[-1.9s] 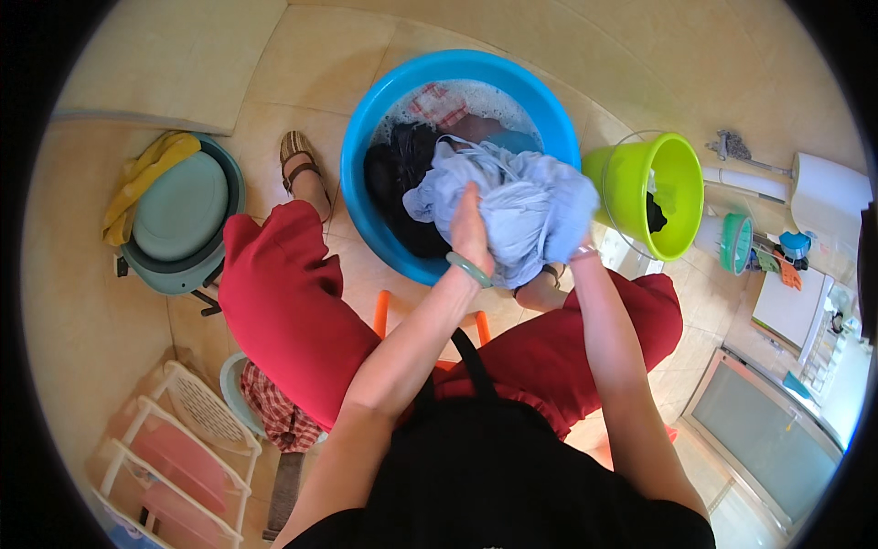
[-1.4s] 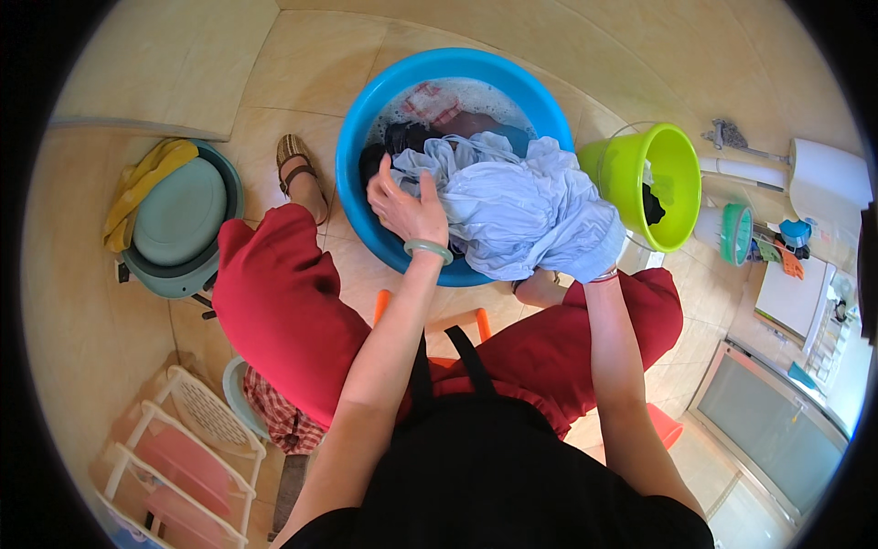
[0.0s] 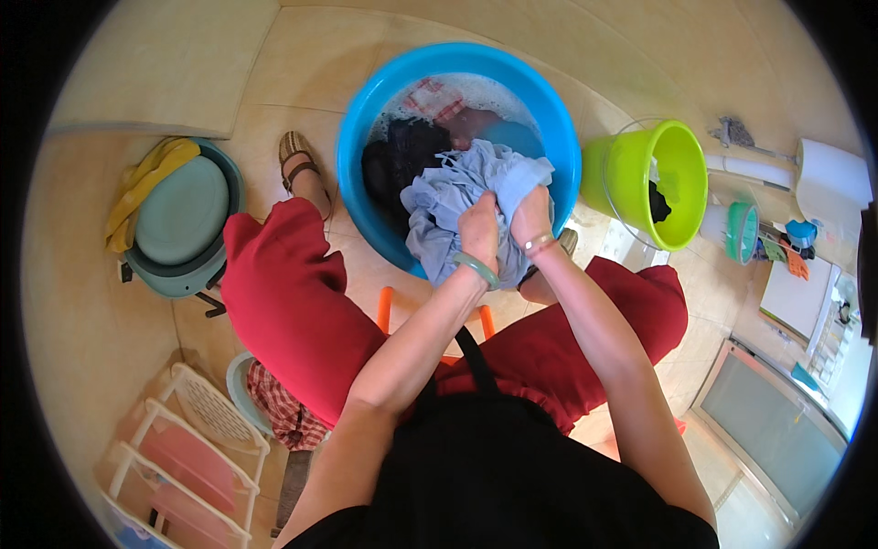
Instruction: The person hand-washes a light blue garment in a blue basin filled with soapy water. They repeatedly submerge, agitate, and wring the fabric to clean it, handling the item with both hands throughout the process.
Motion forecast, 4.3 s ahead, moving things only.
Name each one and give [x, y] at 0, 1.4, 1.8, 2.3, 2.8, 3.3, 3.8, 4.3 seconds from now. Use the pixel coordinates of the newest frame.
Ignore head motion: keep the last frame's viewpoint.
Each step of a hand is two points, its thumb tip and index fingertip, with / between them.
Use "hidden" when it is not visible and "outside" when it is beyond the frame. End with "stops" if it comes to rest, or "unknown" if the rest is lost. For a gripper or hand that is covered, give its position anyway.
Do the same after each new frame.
light blue garment: [469, 203] [469, 206] [458, 206] [525, 198] [533, 212] [518, 214] [504, 215] [494, 208]
left hand: [490, 192]/[500, 210] [496, 200]/[507, 213] [473, 181]/[487, 189] [420, 145]/[457, 159] [504, 182]/[504, 196] [533, 237]/[527, 231] [471, 180]/[497, 163] [461, 165]/[495, 160]
right hand: [499, 183]/[498, 178] [503, 171]/[506, 173] [476, 195]/[475, 183] [589, 207]/[607, 171] [579, 218]/[598, 183] [571, 236]/[582, 200] [549, 266]/[550, 234] [536, 229]/[531, 208]

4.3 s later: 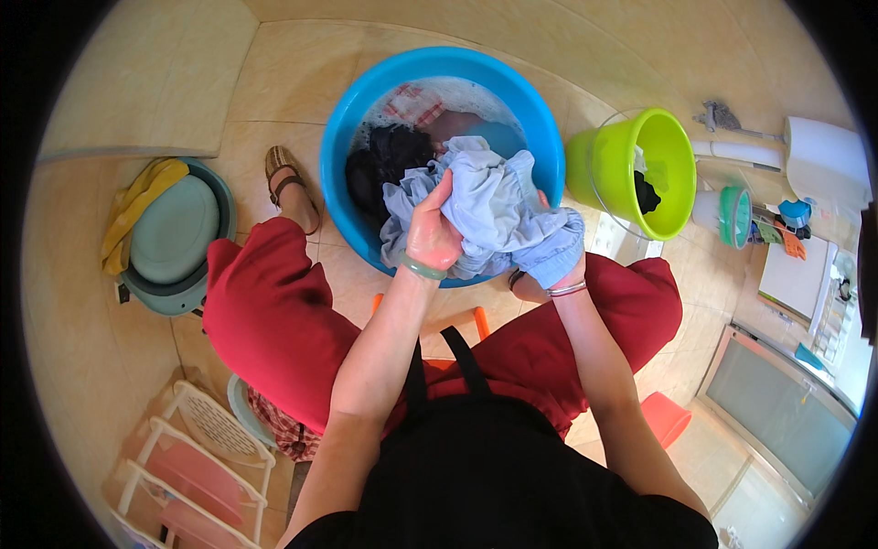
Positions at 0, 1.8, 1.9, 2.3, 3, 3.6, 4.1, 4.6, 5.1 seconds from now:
light blue garment: [480, 209] [439, 207] [437, 208] [433, 202] [440, 213] [475, 200] [509, 205] [520, 209] [420, 173]
left hand: [443, 168]/[478, 161] [452, 184]/[471, 194] [460, 187]/[478, 197] [451, 183]/[469, 195] [468, 194]/[486, 202] [436, 176]/[457, 174] [437, 196]/[421, 199] [492, 141]/[506, 148] [454, 169]/[487, 172]
right hand: [524, 228]/[518, 207] [460, 179]/[470, 194] [470, 171]/[480, 186] [450, 193]/[463, 207] [476, 163]/[488, 181] [553, 153]/[542, 157] [655, 183]/[612, 158] [670, 197]/[635, 161] [463, 236]/[473, 223]

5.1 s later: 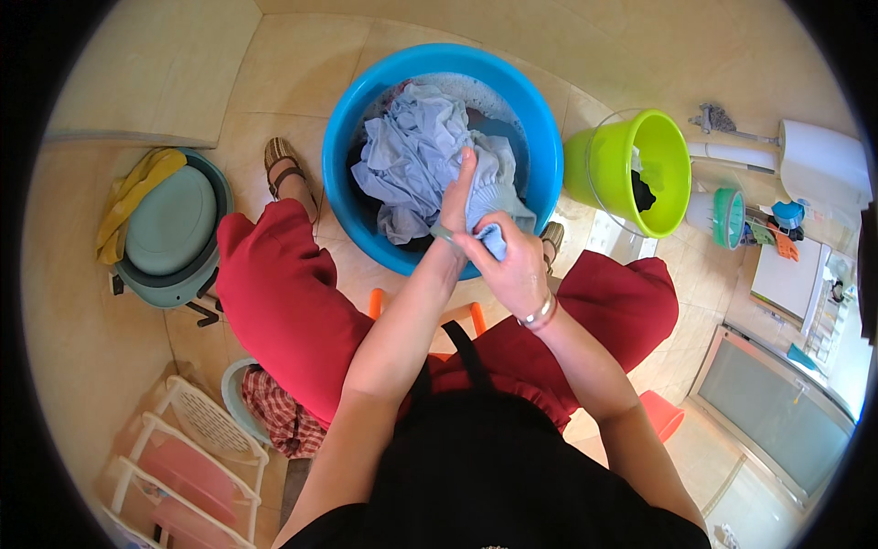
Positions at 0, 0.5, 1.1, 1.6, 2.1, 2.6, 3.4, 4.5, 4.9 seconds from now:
light blue garment: [436, 165] [443, 165] [435, 163] [437, 161] [438, 161] [476, 174] [480, 179] [444, 187] [443, 177]
left hand: [469, 163]/[499, 169] [473, 182]/[487, 187] [474, 180]/[493, 194] [466, 184]/[486, 182] [465, 178]/[489, 179] [424, 158]/[461, 152] [461, 170]/[448, 149] [449, 159]/[472, 161] [447, 168]/[461, 178]
right hand: [477, 227]/[487, 215] [464, 213]/[472, 220] [480, 181]/[489, 198] [466, 185]/[474, 194] [457, 196]/[470, 204] [603, 183]/[594, 154] [569, 159]/[558, 162] [462, 166]/[471, 177] [443, 200]/[446, 206]

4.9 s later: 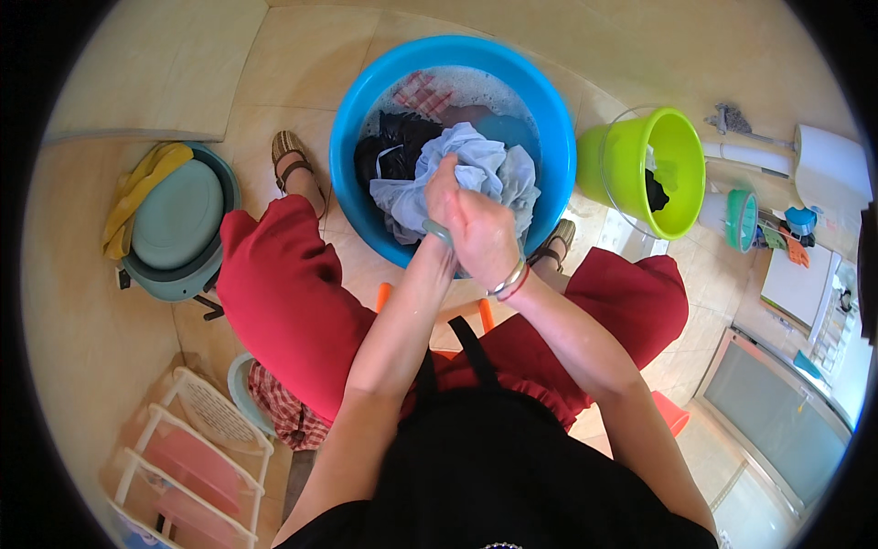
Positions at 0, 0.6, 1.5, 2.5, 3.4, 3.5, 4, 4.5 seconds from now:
light blue garment: [456, 173] [462, 182] [464, 171] [490, 195] [498, 205] [526, 200] [486, 186] [485, 186]
left hand: [460, 164]/[473, 174] [486, 174]/[494, 188] [478, 175]/[490, 177] [514, 133]/[524, 154] [494, 152]/[490, 171] [518, 137]/[516, 159] [431, 182]/[426, 194] [438, 166]/[433, 172]
right hand: [454, 196]/[457, 203] [491, 166]/[494, 177] [480, 180]/[479, 187] [526, 110]/[524, 132] [517, 149]/[513, 159] [563, 125]/[556, 138] [512, 249]/[517, 247] [498, 230]/[514, 212]

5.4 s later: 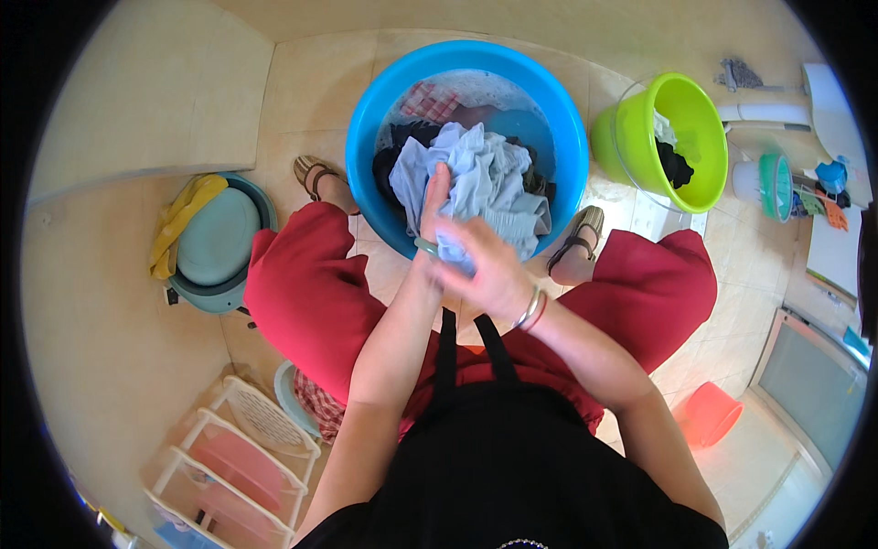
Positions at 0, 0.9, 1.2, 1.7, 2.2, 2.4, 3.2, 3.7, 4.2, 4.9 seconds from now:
light blue garment: [472, 184] [459, 192] [457, 194] [451, 192] [451, 192] [454, 194] [451, 193] [452, 192] [452, 194] [486, 176]
left hand: [442, 167]/[470, 162] [464, 195]/[483, 192] [468, 195]/[486, 195] [466, 192]/[483, 192] [472, 196]/[488, 195] [469, 200]/[487, 199] [464, 193]/[483, 188] [468, 198]/[486, 191] [468, 196]/[490, 187] [437, 138]/[470, 130]
right hand: [447, 259]/[453, 225] [482, 182]/[489, 197] [482, 185]/[487, 200] [474, 193]/[483, 207] [480, 189]/[485, 206] [485, 183]/[490, 197] [476, 181]/[485, 196] [479, 184]/[488, 199] [475, 183]/[487, 198] [589, 102]/[587, 113]

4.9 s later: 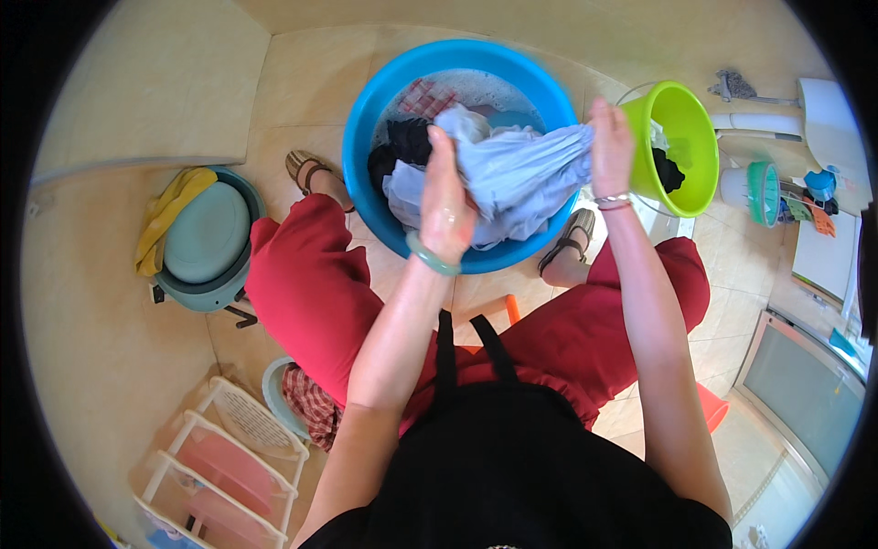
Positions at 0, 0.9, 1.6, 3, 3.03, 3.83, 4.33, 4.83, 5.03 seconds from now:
light blue garment: [491, 176] [476, 188] [485, 200] [480, 207] [481, 206] [474, 206] stops
left hand: [446, 136]/[477, 129] [441, 181]/[412, 169] [451, 168]/[466, 155] [450, 179]/[467, 194] [448, 177]/[465, 193] [469, 193]/[484, 201] [468, 195]/[483, 206] [476, 197]/[491, 210] [452, 193]/[460, 210]
right hand: [595, 107]/[592, 118] [498, 183]/[506, 183] [433, 256]/[439, 235] [449, 217]/[464, 230] [443, 232]/[458, 244] [487, 163]/[494, 179] [486, 165]/[493, 183] [493, 167]/[500, 179] [445, 226]/[457, 235]

